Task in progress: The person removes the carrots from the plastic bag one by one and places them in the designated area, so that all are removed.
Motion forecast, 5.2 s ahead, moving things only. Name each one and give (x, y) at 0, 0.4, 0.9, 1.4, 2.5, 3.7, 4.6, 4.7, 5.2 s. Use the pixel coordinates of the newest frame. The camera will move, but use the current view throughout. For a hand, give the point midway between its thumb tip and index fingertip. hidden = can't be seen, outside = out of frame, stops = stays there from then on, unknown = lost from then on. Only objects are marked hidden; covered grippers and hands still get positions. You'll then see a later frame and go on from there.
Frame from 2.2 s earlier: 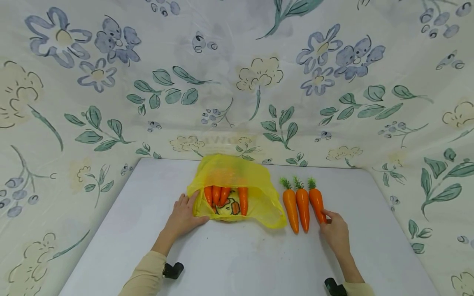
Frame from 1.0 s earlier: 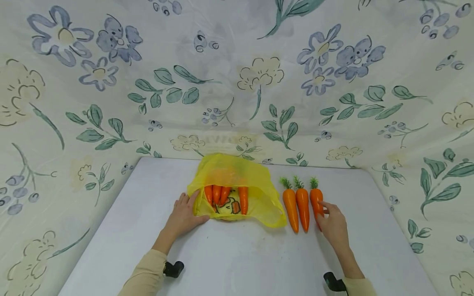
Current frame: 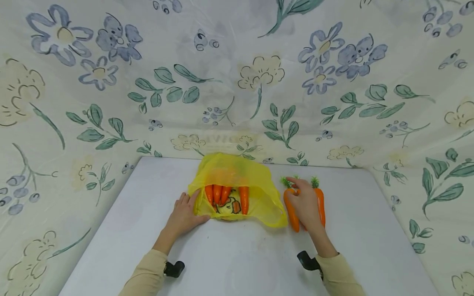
orange toy carrot: (244, 193) (244, 193) (244, 193) (244, 193) (243, 191) (247, 193) (243, 200) (242, 201) (240, 205)
right hand: (274, 185) (258, 180) (241, 187) (231, 196) (234, 195) (239, 199) (238, 207) (237, 208) (235, 211)

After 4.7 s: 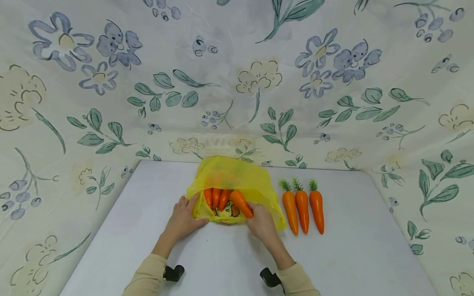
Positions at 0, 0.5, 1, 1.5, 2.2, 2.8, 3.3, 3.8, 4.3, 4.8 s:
orange toy carrot: (241, 203) (239, 208) (235, 210) (232, 203) (268, 184) (301, 187) (330, 195) (332, 203) (329, 205) (329, 206)
right hand: (236, 210) (234, 214) (228, 215) (229, 209) (263, 191) (295, 194) (322, 204) (324, 211) (320, 214) (319, 214)

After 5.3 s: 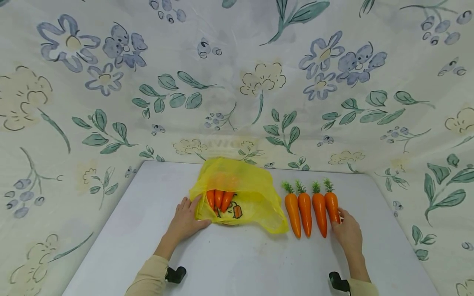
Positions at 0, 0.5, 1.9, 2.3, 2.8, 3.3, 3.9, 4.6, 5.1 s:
right hand: (322, 214) (315, 205) (256, 190) (238, 193) (224, 196) (216, 200) (212, 197) (217, 198) (220, 199)

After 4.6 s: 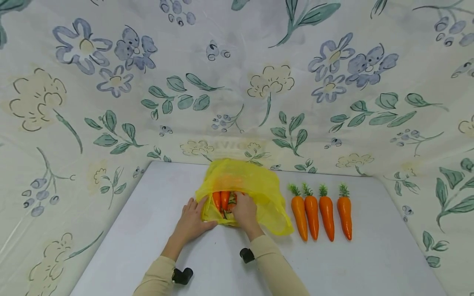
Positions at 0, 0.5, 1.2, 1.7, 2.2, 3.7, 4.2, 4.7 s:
orange toy carrot: (237, 192) (237, 194) (241, 198) (243, 200) (245, 205) (232, 217) (233, 215) (257, 204)
right hand: (223, 199) (226, 200) (229, 205) (232, 210) (234, 214) (223, 229) (226, 228) (245, 215)

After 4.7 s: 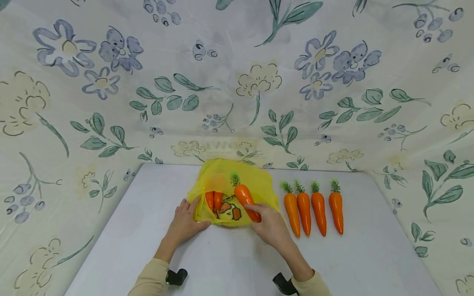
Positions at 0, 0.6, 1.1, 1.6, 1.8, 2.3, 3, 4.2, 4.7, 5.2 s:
orange toy carrot: (247, 202) (283, 190) (309, 192) (334, 196) (339, 197) (348, 204) (338, 208) stops
right hand: (237, 214) (272, 202) (297, 204) (319, 207) (325, 208) (332, 213) (325, 219) (327, 216) (324, 209) (308, 198)

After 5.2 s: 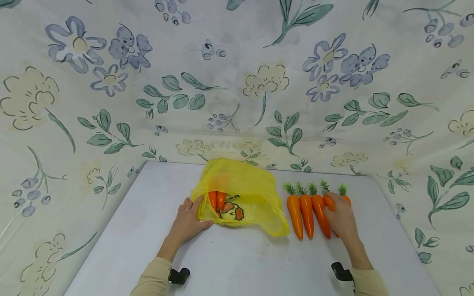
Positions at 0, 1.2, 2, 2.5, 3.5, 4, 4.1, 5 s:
orange toy carrot: (221, 197) (221, 197) (221, 197) (221, 197) (224, 193) (227, 196) (228, 196) (232, 199)
right hand: (312, 199) (241, 192) (219, 201) (212, 198) (212, 200) (218, 203) (219, 204) (222, 209)

